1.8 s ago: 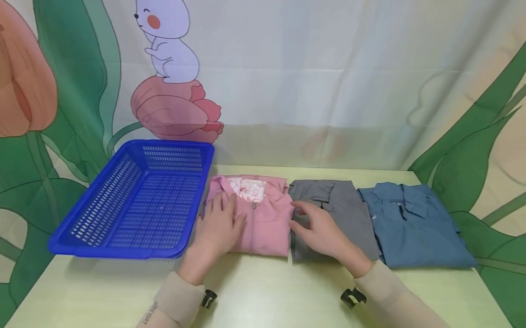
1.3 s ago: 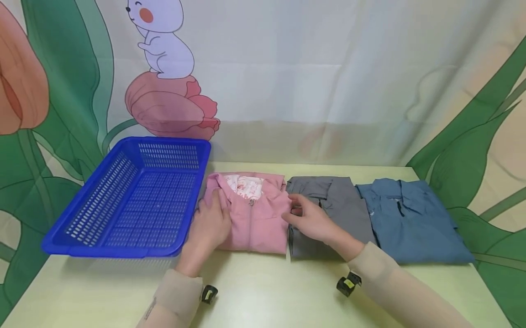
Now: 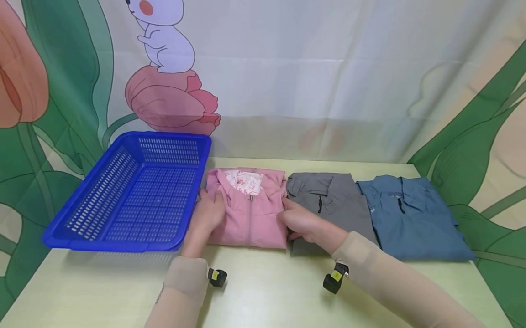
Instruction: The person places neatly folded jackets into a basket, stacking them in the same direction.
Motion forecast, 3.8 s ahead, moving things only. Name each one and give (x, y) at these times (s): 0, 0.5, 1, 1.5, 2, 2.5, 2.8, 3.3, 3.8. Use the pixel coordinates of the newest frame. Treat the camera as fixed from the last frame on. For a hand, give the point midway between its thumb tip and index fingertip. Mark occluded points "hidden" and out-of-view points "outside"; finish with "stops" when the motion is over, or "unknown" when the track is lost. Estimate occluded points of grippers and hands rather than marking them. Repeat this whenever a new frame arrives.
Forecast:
folded pink jacket: (247, 209) (249, 206) (253, 203) (254, 204) (258, 206) (268, 213) (268, 213) (265, 205) (251, 195)
left hand: (208, 186) (213, 181) (218, 183) (221, 181) (215, 184) (227, 200) (228, 192) (219, 183) (204, 173)
right hand: (273, 203) (275, 198) (276, 198) (279, 203) (281, 207) (286, 204) (288, 201) (288, 190) (282, 170)

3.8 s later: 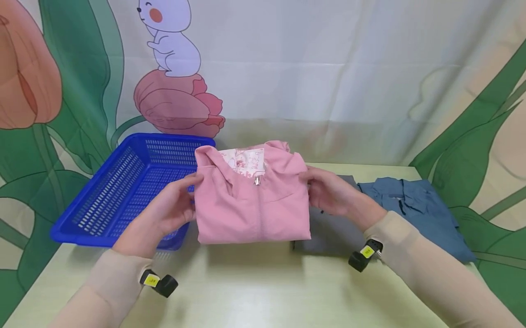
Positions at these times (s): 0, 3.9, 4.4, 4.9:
folded pink jacket: (252, 195) (157, 200) stops
right hand: (283, 172) (235, 193) (282, 204) (312, 202)

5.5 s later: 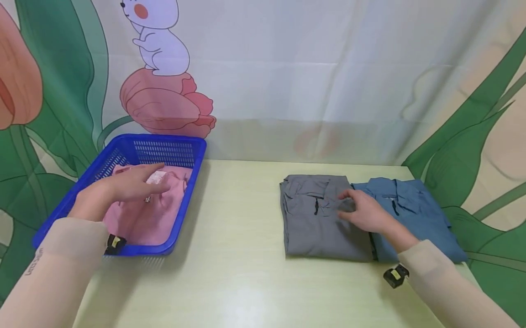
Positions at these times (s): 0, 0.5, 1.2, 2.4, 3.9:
folded gray jacket: (325, 217) (325, 217) (305, 219) (266, 225) (269, 229)
left hand: (173, 174) (195, 180) (242, 210) (226, 201) (235, 211)
right hand: (323, 200) (322, 207) (305, 211) (299, 202) (289, 211)

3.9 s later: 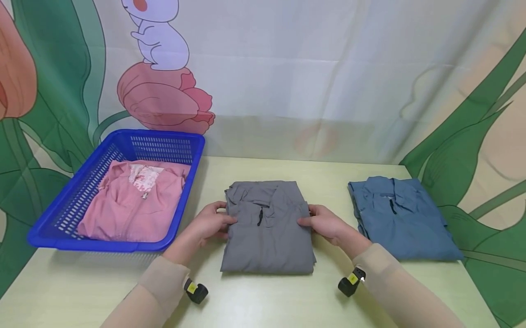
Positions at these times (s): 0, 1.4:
folded gray jacket: (267, 227) (259, 210)
left hand: (233, 208) (222, 190)
right hand: (287, 209) (284, 186)

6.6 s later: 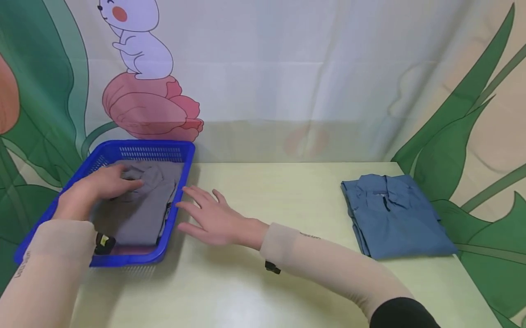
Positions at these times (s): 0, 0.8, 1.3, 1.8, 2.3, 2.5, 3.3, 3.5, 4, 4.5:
folded blue jacket: (396, 216) (396, 216) (396, 216) (396, 216) (392, 216) (391, 217) (359, 218) (348, 218) (325, 218) (301, 222)
left hand: (146, 174) (194, 187) (208, 195) (223, 208) (232, 220) (234, 223) (238, 227) (238, 228) (241, 222) (239, 214)
right hand: (182, 209) (270, 217) (329, 198) (372, 192) (376, 201) (373, 202) (351, 202) (345, 202) (326, 208) (308, 210)

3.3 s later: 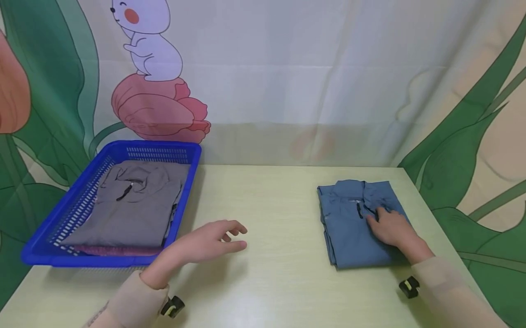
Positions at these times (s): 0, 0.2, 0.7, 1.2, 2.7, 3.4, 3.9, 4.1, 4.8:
folded blue jacket: (366, 224) (355, 224) (331, 223) (307, 226) (273, 222) stops
left hand: (243, 230) (243, 231) (247, 225) (245, 217) (233, 210) (232, 206) (235, 205) stops
right hand: (356, 207) (350, 207) (331, 212) (313, 214) (305, 204) (300, 208) (299, 205) stops

